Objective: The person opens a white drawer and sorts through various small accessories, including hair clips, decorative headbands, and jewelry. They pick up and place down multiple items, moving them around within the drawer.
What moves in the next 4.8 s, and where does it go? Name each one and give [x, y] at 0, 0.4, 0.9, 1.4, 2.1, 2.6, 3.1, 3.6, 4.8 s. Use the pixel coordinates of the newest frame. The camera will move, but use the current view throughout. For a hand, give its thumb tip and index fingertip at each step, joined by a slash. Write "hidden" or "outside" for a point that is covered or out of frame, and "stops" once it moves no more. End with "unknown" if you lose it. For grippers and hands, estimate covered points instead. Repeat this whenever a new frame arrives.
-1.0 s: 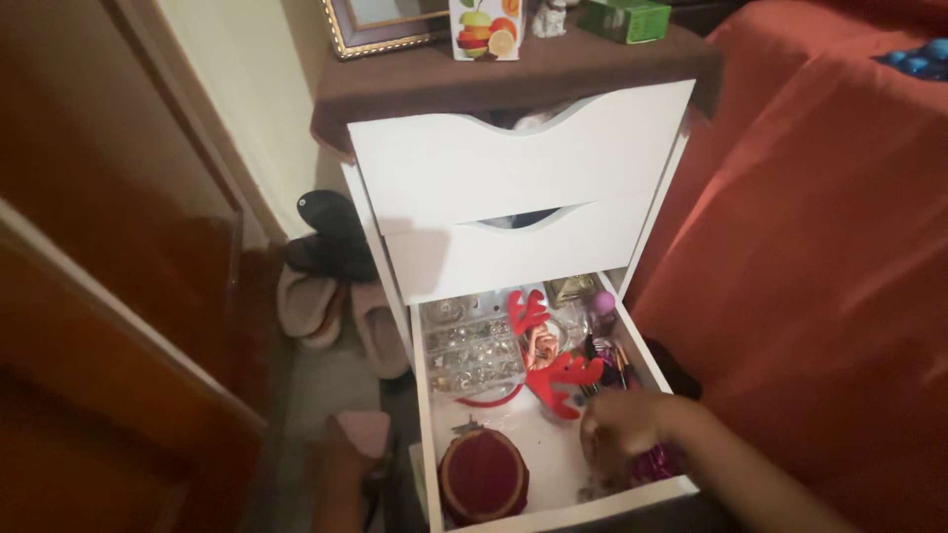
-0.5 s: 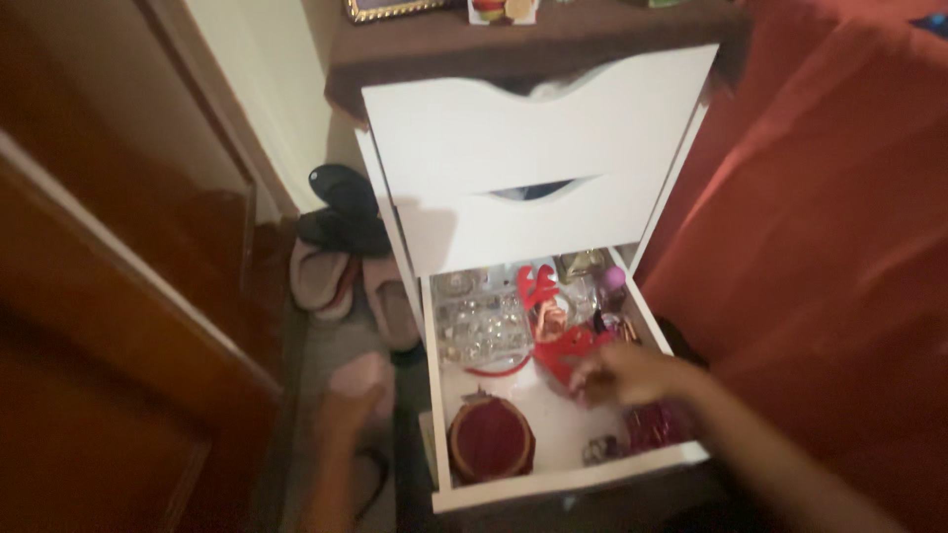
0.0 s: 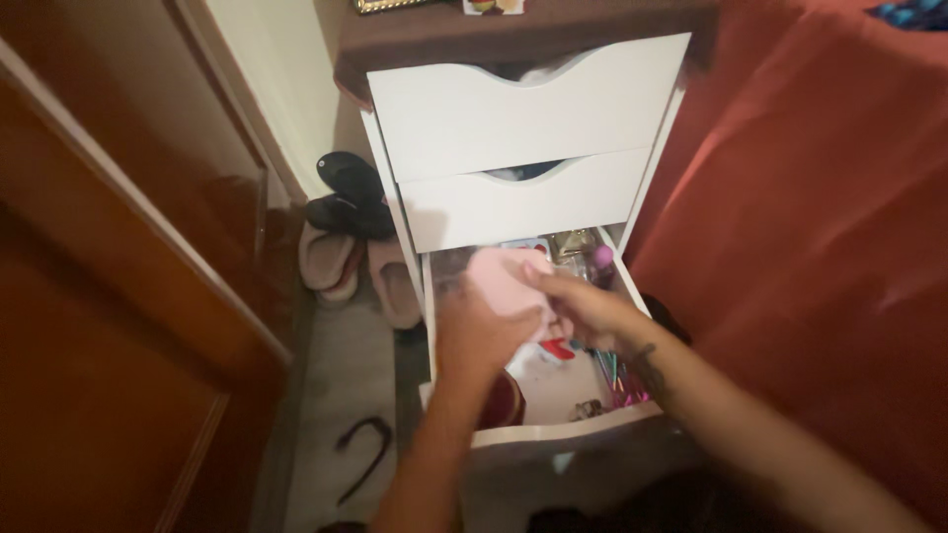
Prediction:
pink jewelry box: [511, 289] [603, 345] [589, 321] [562, 360] [557, 362] [557, 382] [558, 385] [558, 380] [567, 377]
red reindeer antler headband: [554, 343] [539, 320] [535, 314] [539, 309] [534, 328] stops
left hand: [534, 306]/[475, 266] [516, 366]/[510, 357] [500, 352]/[504, 347] [504, 362]/[492, 356] [503, 322]/[497, 351] [535, 367]/[518, 355] [539, 385]/[535, 359] [536, 385]/[527, 359] [577, 435]/[551, 320]
right hand: [533, 269]/[510, 280] [600, 313]/[588, 322] [602, 294]/[585, 301] [568, 341]/[560, 326] [566, 328]/[557, 348] [576, 371]/[568, 343] [584, 430]/[564, 357] [608, 427]/[612, 395] [588, 422]/[591, 399]

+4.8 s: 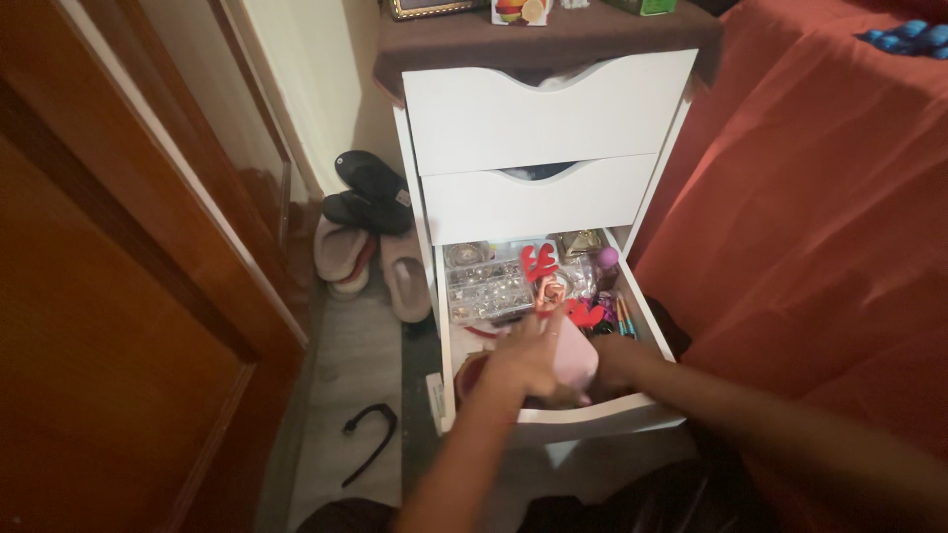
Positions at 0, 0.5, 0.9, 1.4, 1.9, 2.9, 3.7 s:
pink jewelry box: [570, 355] [551, 325] [549, 323] [551, 323] [546, 314] stops
red reindeer antler headband: [554, 302] [554, 302] [554, 302] [554, 302] [543, 272] [544, 269] [549, 276]
left hand: [578, 408]/[557, 303] [553, 348]/[523, 278] [554, 346]/[521, 275] [553, 345]/[523, 274] [551, 337]/[520, 270] stops
right hand: [587, 400]/[590, 380] [600, 398]/[592, 377] [583, 407]/[556, 377] [569, 381]/[554, 367] [592, 313]/[586, 319] [603, 301]/[592, 314] [585, 404]/[557, 389]

